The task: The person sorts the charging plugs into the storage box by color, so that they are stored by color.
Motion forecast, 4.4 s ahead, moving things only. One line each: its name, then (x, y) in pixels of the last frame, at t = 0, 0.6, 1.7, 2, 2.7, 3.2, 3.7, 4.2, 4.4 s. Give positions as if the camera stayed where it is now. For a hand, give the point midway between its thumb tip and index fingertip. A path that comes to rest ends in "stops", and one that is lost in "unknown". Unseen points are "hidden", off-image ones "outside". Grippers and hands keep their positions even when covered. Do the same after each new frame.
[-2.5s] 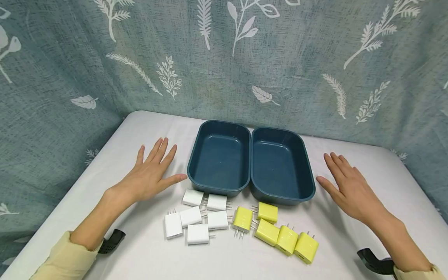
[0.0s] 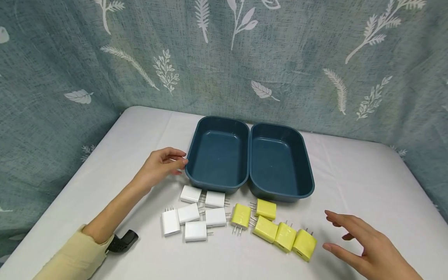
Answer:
yellow charging plug: (305, 243) (305, 243) (304, 244) (304, 244) (305, 243) (307, 242) (303, 230) (279, 193) (270, 181)
right hand: (324, 226) (315, 239) (308, 245) (307, 245) (308, 245) (309, 242) (306, 229) (286, 195) (278, 182)

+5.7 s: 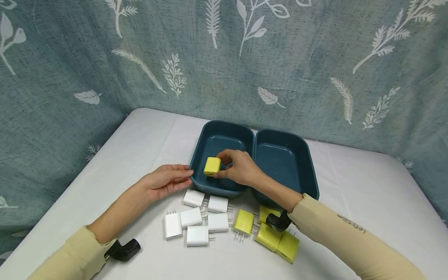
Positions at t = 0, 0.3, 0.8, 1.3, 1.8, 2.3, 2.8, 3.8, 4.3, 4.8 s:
yellow charging plug: (212, 166) (214, 172) (221, 175) stops
right hand: (221, 165) (221, 168) (222, 165) (230, 162) (247, 167) (271, 186) (293, 211) (294, 245) (292, 247) (295, 244)

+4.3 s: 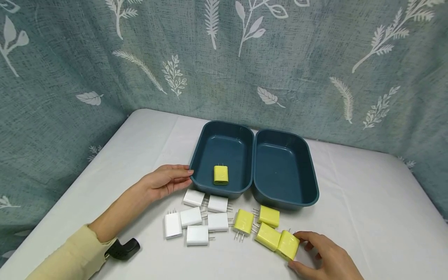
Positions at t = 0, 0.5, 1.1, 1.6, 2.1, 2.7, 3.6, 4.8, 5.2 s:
yellow charging plug: (288, 245) (291, 244) (295, 224) (287, 194) (265, 165) (243, 158) (233, 174) stops
right hand: (292, 246) (295, 244) (299, 223) (295, 195) (274, 167) (253, 159) (252, 162) (283, 195) (282, 208)

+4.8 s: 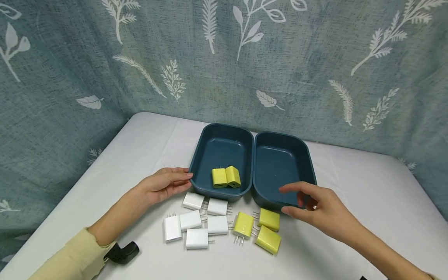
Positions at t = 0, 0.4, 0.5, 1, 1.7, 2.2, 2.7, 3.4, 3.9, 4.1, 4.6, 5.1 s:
yellow charging plug: (268, 240) (268, 240) (268, 240) (268, 240) (272, 245) (271, 247) (274, 246) (270, 225) (259, 199) (253, 188) (232, 180) (214, 178)
right hand: (284, 199) (283, 212) (281, 218) (275, 230) (275, 241) (274, 244) (276, 242) (277, 223) (267, 198) (259, 187) (239, 179) (220, 177)

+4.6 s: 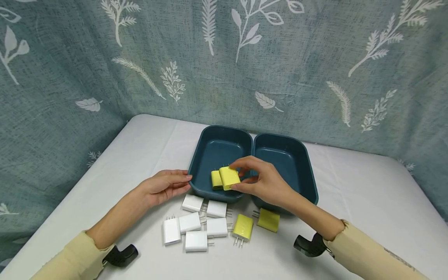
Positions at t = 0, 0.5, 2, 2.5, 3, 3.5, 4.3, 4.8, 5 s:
yellow charging plug: (230, 177) (212, 176) (205, 182) stops
right hand: (236, 177) (218, 174) (229, 195) (249, 208) (254, 227) (252, 226) stops

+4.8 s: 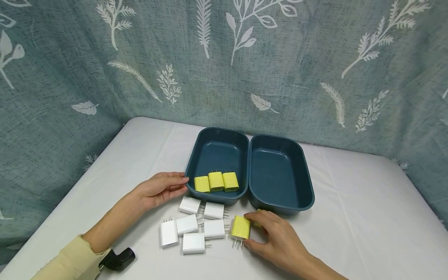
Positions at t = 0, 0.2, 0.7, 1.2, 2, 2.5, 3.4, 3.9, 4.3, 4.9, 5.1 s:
yellow charging plug: (241, 228) (240, 228) (243, 222) (247, 208) (252, 170) (240, 156) (240, 162) (233, 165) stops
right hand: (248, 226) (247, 226) (251, 221) (256, 207) (260, 168) (248, 154) (242, 156) (245, 154) (247, 159) (252, 174) (254, 180)

